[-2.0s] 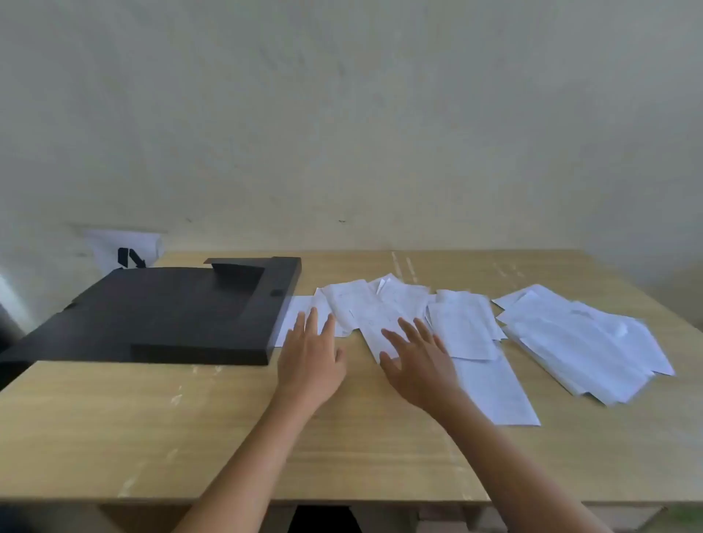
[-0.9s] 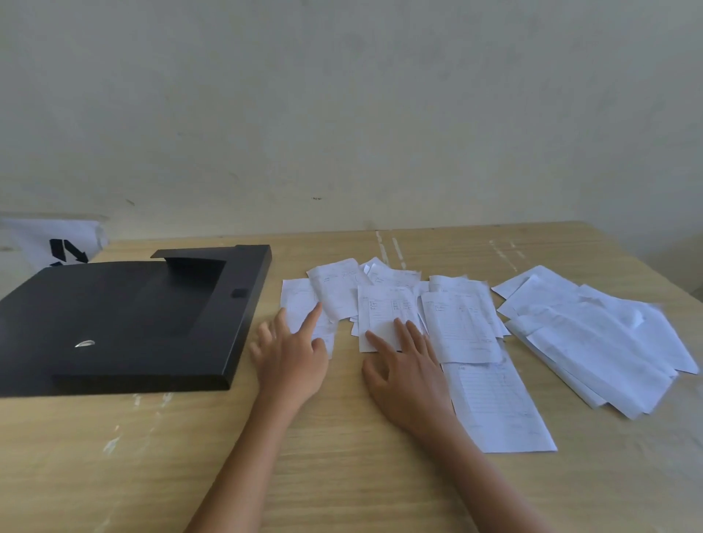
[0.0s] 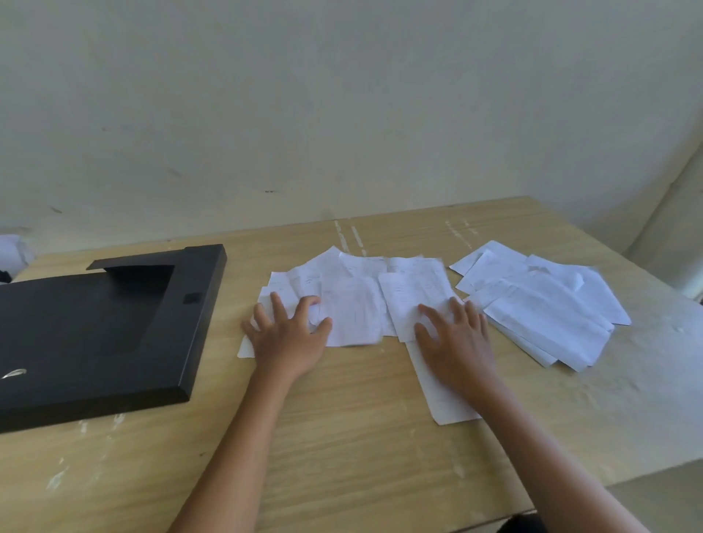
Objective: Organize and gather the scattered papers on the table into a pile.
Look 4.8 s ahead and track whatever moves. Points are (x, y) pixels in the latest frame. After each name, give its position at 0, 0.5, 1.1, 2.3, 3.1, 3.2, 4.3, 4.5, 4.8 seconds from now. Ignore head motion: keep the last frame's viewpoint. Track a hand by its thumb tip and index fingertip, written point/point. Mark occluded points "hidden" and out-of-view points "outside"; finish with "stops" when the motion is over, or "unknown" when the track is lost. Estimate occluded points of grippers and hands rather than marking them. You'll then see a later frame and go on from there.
pile of white paper receipts: (368, 308) (372, 314) (378, 316) (383, 322) (371, 320) stops
bunch of white paper receipts: (543, 304) (543, 304) (543, 304) (543, 304) (539, 302) (540, 301) (533, 317) (537, 319) (539, 325)
left hand: (326, 318)/(316, 303) (310, 320)/(316, 296) (332, 265)/(316, 257) (385, 347)/(363, 309) (531, 331)/(481, 315) (540, 328)/(478, 306) (497, 270)/(475, 269) (500, 267)/(481, 263) (509, 270)/(507, 276)
right hand: (420, 324)/(421, 305) (437, 312)/(429, 299) (448, 313)/(435, 301) (408, 340)/(415, 308) (609, 324)/(605, 309) (604, 331)/(594, 315) (602, 319)/(588, 310) (601, 317)/(583, 312) (606, 320)/(586, 304)

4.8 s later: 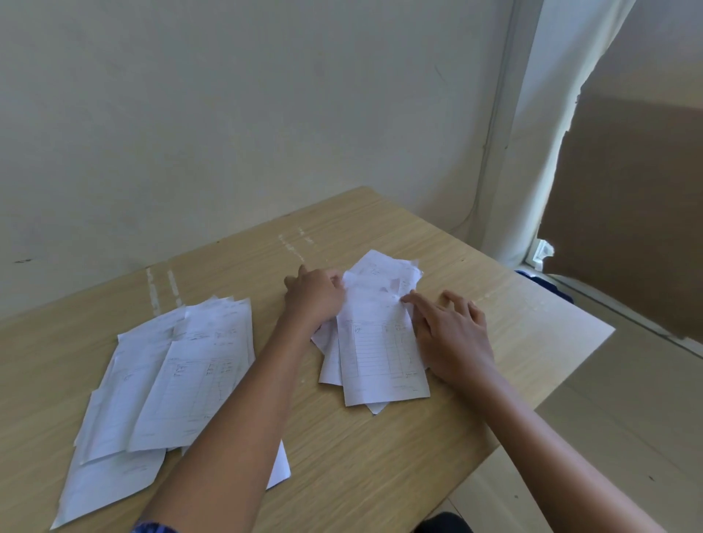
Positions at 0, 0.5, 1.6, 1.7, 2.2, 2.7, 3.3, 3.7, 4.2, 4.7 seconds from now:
bunch of white paper receipts: (376, 327) (389, 334) (396, 327) (396, 326) (399, 322) (397, 321) (401, 320) (409, 311) (416, 306) (420, 307)
left hand: (335, 279)/(339, 283) (382, 343)/(333, 337) (349, 289)/(343, 276) (353, 282)/(358, 277) (365, 321)/(358, 312) (361, 283)/(353, 274) (384, 321)/(350, 321) (392, 315)/(362, 301) (401, 311)/(382, 297) (393, 316)/(373, 304)
right hand: (422, 309)/(407, 295) (412, 314)/(405, 321) (404, 386)/(432, 313) (400, 403)/(420, 319) (396, 385)/(423, 323) (401, 385)/(438, 315) (421, 344)/(438, 321) (419, 342)/(438, 327) (435, 339)/(437, 336) (431, 343)/(439, 327)

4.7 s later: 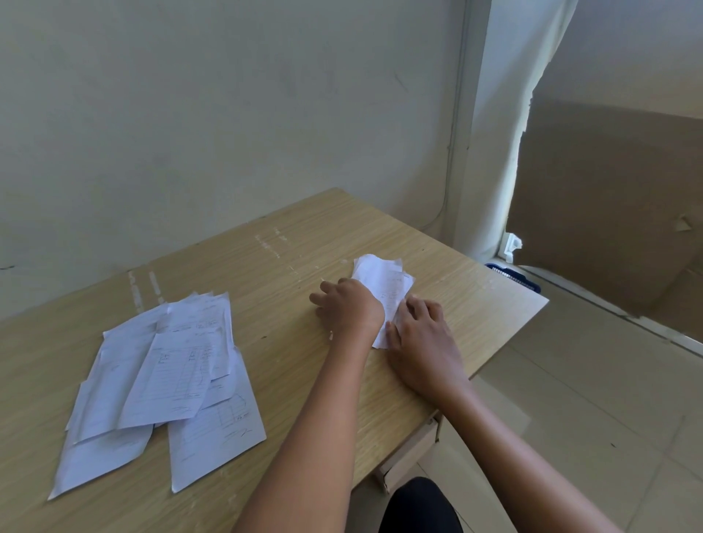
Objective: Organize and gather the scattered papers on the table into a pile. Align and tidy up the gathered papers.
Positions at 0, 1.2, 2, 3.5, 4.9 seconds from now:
pile of white paper receipts: (159, 385) (159, 385) (153, 386) (173, 366) (170, 360)
bunch of white paper receipts: (382, 291) (140, 339) hidden hidden hidden
left hand: (359, 301)/(342, 292) (124, 353)/(99, 355) (93, 402)/(79, 394) (106, 350)/(103, 347) (100, 346)/(99, 344)
right hand: (391, 320)/(400, 308) (161, 328)/(167, 305) (192, 455)/(214, 368) (220, 336)/(227, 319) (222, 311)/(224, 336)

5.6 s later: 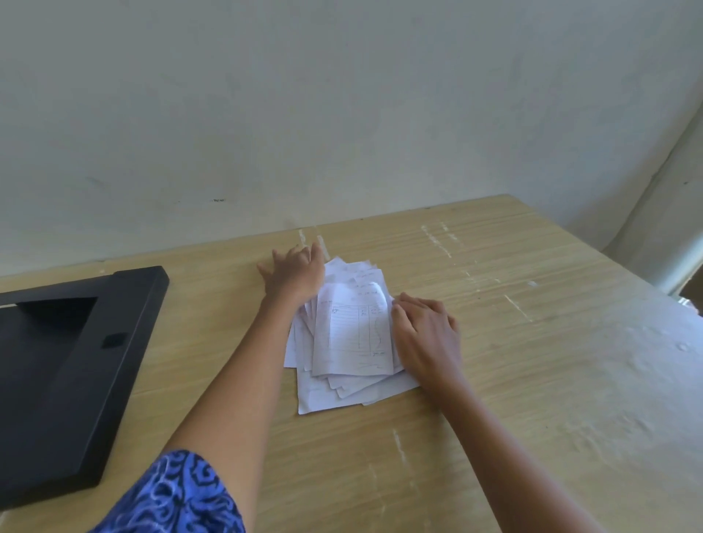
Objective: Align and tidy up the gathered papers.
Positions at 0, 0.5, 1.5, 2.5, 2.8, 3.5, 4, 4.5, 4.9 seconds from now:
pile of white paper receipts: (349, 333) (347, 340) (354, 336) (354, 336) (361, 334) (360, 332) (335, 222) (329, 241) (327, 233)
left hand: (314, 246)/(318, 266) (336, 245)/(351, 267) (342, 319)/(298, 321) (336, 308)/(307, 287) (334, 313)/(322, 288) (336, 307)/(336, 279) (315, 231)/(308, 209) (317, 249)/(309, 238) (313, 248)/(303, 229)
right hand: (401, 310)/(390, 322) (409, 307)/(407, 327) (375, 316)/(388, 301) (372, 315)/(393, 304) (371, 316)/(393, 304) (371, 315)/(392, 307) (382, 229)/(372, 218) (383, 240)/(355, 247) (379, 238)/(359, 245)

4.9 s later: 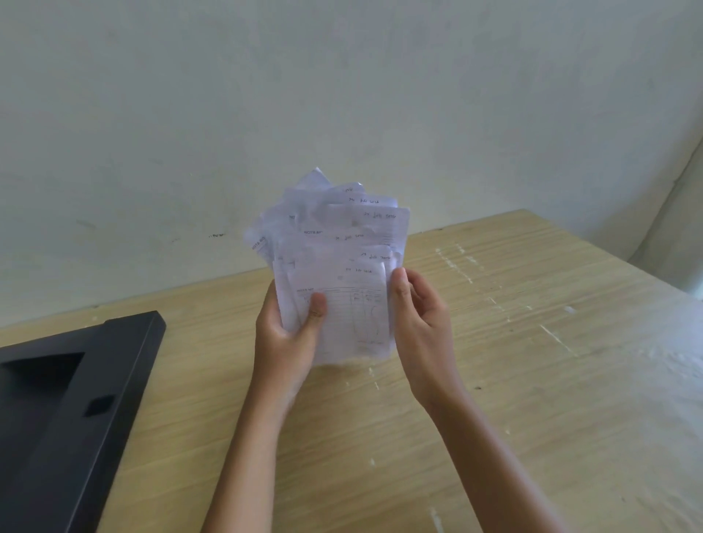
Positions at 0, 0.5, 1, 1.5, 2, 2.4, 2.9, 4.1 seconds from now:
pile of white paper receipts: (337, 269) (352, 275) (350, 286) (332, 292) (341, 302) (323, 303) (330, 298) (344, 280)
left hand: (322, 287)/(311, 266) (340, 282)/(329, 261) (339, 283)/(329, 258) (325, 286)/(321, 273) (330, 291)/(320, 269) (309, 294)/(299, 264) (318, 296)/(308, 279) (329, 339)/(305, 291)
right hand: (398, 272)/(375, 280) (414, 265)/(383, 274) (404, 267)/(376, 252) (328, 217)/(317, 183) (376, 218)/(363, 227) (360, 227)/(342, 218) (344, 289)/(347, 277) (362, 288)/(359, 279)

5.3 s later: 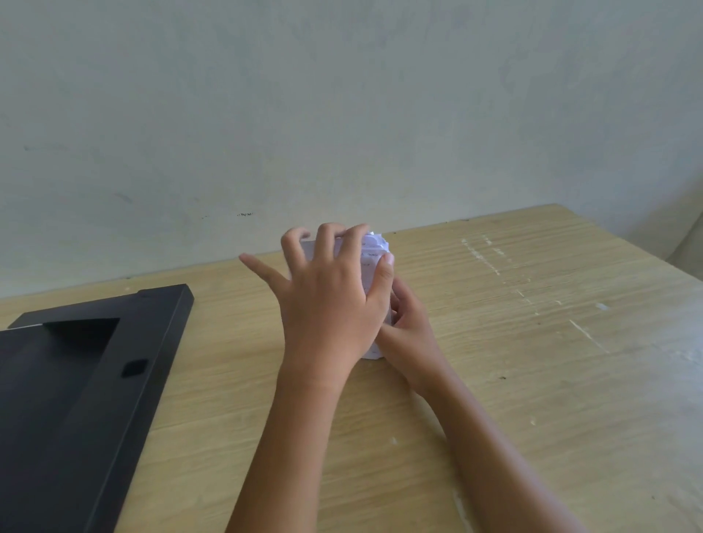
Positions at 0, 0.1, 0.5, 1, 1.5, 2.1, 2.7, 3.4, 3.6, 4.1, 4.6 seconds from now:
pile of white paper receipts: (371, 280) (369, 279) (372, 279) (360, 276) (360, 289) (363, 294) (341, 286) (356, 281) (348, 292) (369, 297) (365, 301)
left hand: (387, 255)/(368, 233) (387, 256)/(374, 239) (391, 257)/(365, 220) (409, 255)/(393, 240) (357, 286)/(341, 274) (345, 291)/(344, 285) (309, 274)/(311, 274) (322, 288)/(306, 299) (314, 297)/(300, 289) (332, 264)/(315, 222) (366, 284)/(360, 255)
right hand: (355, 307)/(359, 278) (354, 309)/(355, 286) (355, 324)/(358, 317) (347, 309)/(348, 291) (366, 283)/(359, 277) (379, 281)/(382, 294) (382, 282)/(406, 243) (379, 276)/(389, 273) (366, 287)/(376, 285) (369, 299)/(370, 294) (369, 292)/(370, 291)

